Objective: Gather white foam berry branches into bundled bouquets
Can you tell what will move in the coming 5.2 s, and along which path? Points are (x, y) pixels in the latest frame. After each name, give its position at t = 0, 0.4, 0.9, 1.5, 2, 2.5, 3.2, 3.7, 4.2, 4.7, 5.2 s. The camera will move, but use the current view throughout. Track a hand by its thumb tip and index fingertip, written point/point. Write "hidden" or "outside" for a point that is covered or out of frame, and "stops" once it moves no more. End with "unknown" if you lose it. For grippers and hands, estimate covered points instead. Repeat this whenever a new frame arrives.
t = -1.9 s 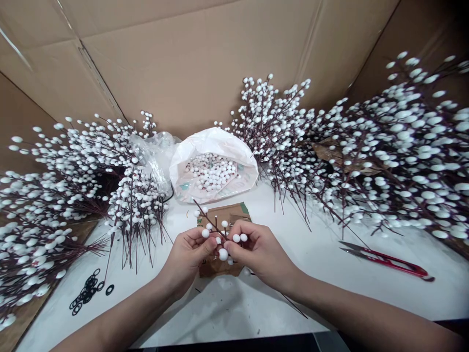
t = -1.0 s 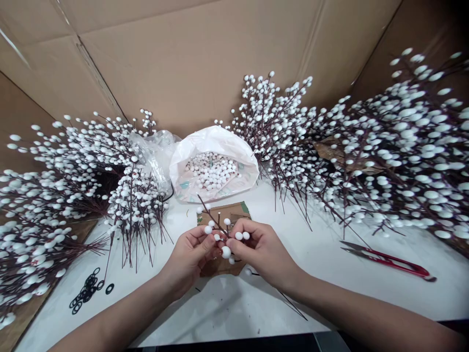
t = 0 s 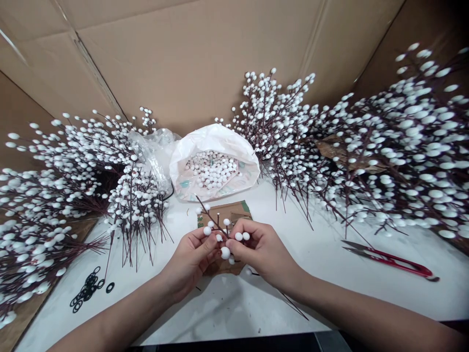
brown branch with white foam berries: (232, 247) (231, 248) (230, 249) (230, 248) (230, 248) (228, 248) (212, 272) (222, 276) (232, 282) (232, 275) (258, 266)
white foam berry: hidden hidden hidden hidden hidden hidden hidden hidden hidden (207, 184) (212, 229)
left hand: (221, 234)/(225, 236) (221, 234)/(226, 236) (220, 235)/(224, 238) (221, 236)/(222, 238) (223, 239)/(222, 240) (209, 228)/(216, 225) (217, 234)/(231, 238) (216, 229)/(222, 230) (209, 187)/(208, 188) (210, 189)/(213, 188) (212, 228)/(208, 227)
right hand: (227, 242)/(236, 247) (226, 243)/(236, 247) (226, 243)/(236, 249) (228, 243)/(236, 249) (227, 244)/(237, 249) (226, 241)/(231, 248) (225, 248)/(217, 232) (231, 242)/(234, 241) (229, 239)/(232, 248) (234, 221)/(234, 230) (232, 220)/(241, 229)

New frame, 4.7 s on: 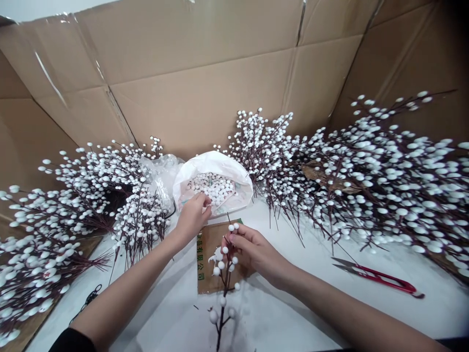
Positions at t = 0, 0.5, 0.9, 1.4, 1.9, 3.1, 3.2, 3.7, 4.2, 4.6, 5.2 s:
brown branch with white foam berries: (225, 283) (248, 275) (246, 275) (233, 278) (233, 279) (234, 282) (234, 282) (234, 283) (234, 283) (235, 283) (240, 284)
white foam berry: (206, 202) (209, 243) (208, 244) (212, 246) (215, 250) (216, 255) (216, 254) (217, 255) (217, 256) (218, 256) (225, 263)
left hand: (209, 208)/(212, 207) (209, 241)/(206, 241) (209, 245)/(208, 240) (212, 246)/(215, 242) (214, 248)/(219, 245) (217, 252)/(223, 252) (216, 251)/(222, 252) (217, 252)/(221, 252) (217, 254)/(221, 254) (218, 254)/(222, 255) (203, 206)/(206, 204)
right hand: (227, 234)/(228, 243) (226, 234)/(234, 243) (226, 247)/(231, 245) (221, 254)/(228, 250) (221, 258)/(228, 251) (219, 261)/(228, 254) (219, 261)/(227, 254) (218, 259)/(229, 253) (219, 262)/(229, 253) (222, 242)/(224, 245) (226, 237)/(223, 249)

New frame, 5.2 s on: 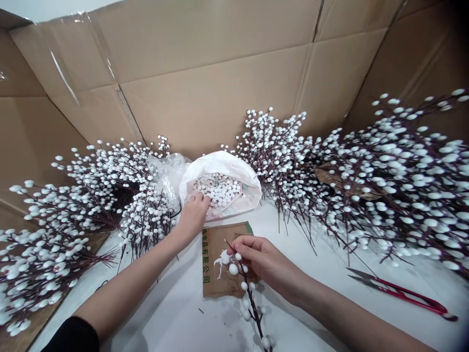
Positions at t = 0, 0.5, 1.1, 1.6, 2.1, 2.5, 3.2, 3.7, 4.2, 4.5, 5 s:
brown branch with white foam berries: (248, 291) (261, 293) (260, 299) (255, 298) (254, 298) (257, 299) (264, 304) (264, 305) (259, 303) stops
white foam berry: (233, 269) (241, 265) (240, 279) (236, 279) (235, 278) (240, 282) (244, 284) (244, 285) (239, 285) stops
white foam berry: hidden (204, 200) (223, 250) (224, 251) (224, 252) (224, 254) (225, 256) (225, 260) (224, 256) (224, 256) (225, 260)
left hand: (209, 207)/(213, 206) (206, 206)/(210, 200) (223, 249)/(223, 245) (223, 250)/(227, 247) (224, 251)/(226, 248) (225, 250)/(227, 249) (225, 252)/(227, 252) (225, 256)/(226, 256) (224, 253)/(225, 253) (224, 254)/(224, 254) (223, 258)/(226, 258)
right hand: (234, 241)/(231, 253) (235, 241)/(239, 252) (230, 253)/(234, 262) (230, 253)/(232, 263) (228, 255)/(233, 264) (229, 256)/(237, 266) (231, 261)/(237, 268) (232, 264)/(237, 271) (230, 258)/(233, 269) (229, 263)/(232, 273) (229, 265)/(232, 273)

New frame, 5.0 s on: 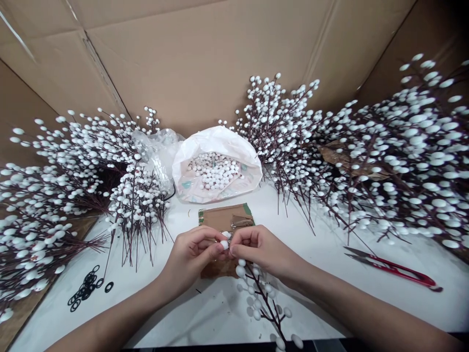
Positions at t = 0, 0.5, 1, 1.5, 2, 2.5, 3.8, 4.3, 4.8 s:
brown branch with white foam berries: (260, 290) (257, 290) (256, 292) (234, 282) (149, 218) (119, 215) hidden hidden hidden
white foam berry: (240, 271) (238, 272) (236, 274) (217, 239) (136, 160) hidden hidden hidden hidden
white foam berry: (224, 244) (224, 244) (225, 248) (211, 206) (134, 128) hidden hidden hidden hidden
left hand: (223, 244)/(226, 242) (222, 243)/(225, 242) (223, 246)/(228, 244) (190, 260)/(201, 252) (146, 286)/(159, 287) (94, 259)/(101, 259) (116, 251)/(118, 254) (108, 249)/(112, 250) (119, 246)/(122, 248)
right hand: (229, 250)/(232, 258) (232, 254)/(235, 261) (230, 254)/(235, 262) (213, 212)/(221, 223) (141, 143)/(141, 146) (128, 225)/(133, 215) (138, 291)/(142, 260) (141, 287)/(142, 261) (141, 286)/(142, 264)

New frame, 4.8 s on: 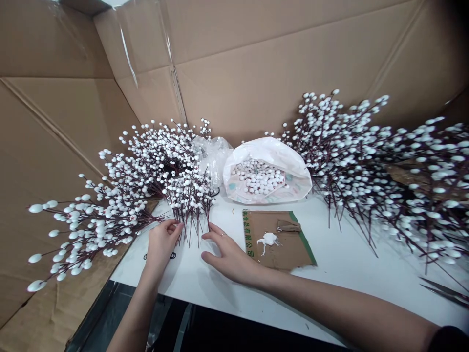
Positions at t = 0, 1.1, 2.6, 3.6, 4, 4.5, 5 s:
left hand: (182, 223)/(182, 227) (182, 228)/(181, 226) (179, 229)/(174, 234) (185, 229)/(187, 227) (184, 229)/(188, 232) (188, 230)/(183, 236) (189, 231)/(193, 226)

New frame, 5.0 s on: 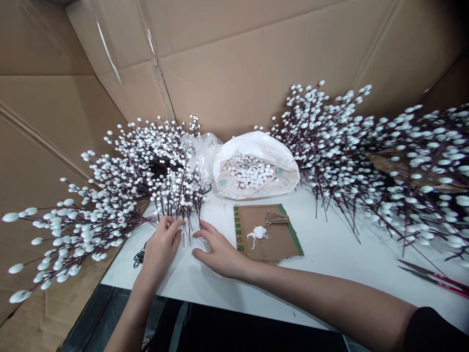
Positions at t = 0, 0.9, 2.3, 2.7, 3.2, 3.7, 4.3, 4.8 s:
left hand: (179, 230)/(184, 224) (186, 232)/(188, 230) (190, 234)/(188, 229) (189, 234)/(188, 230) (190, 234)/(188, 229) (190, 234)/(188, 229) (190, 234)/(189, 229) (186, 232)/(182, 228)
right hand: (195, 251)/(190, 238) (194, 251)/(191, 238) (195, 247)/(195, 225) (196, 248)/(196, 227) (199, 240)/(200, 226) (199, 240)/(200, 225) (199, 241)/(200, 225) (200, 232)/(201, 213)

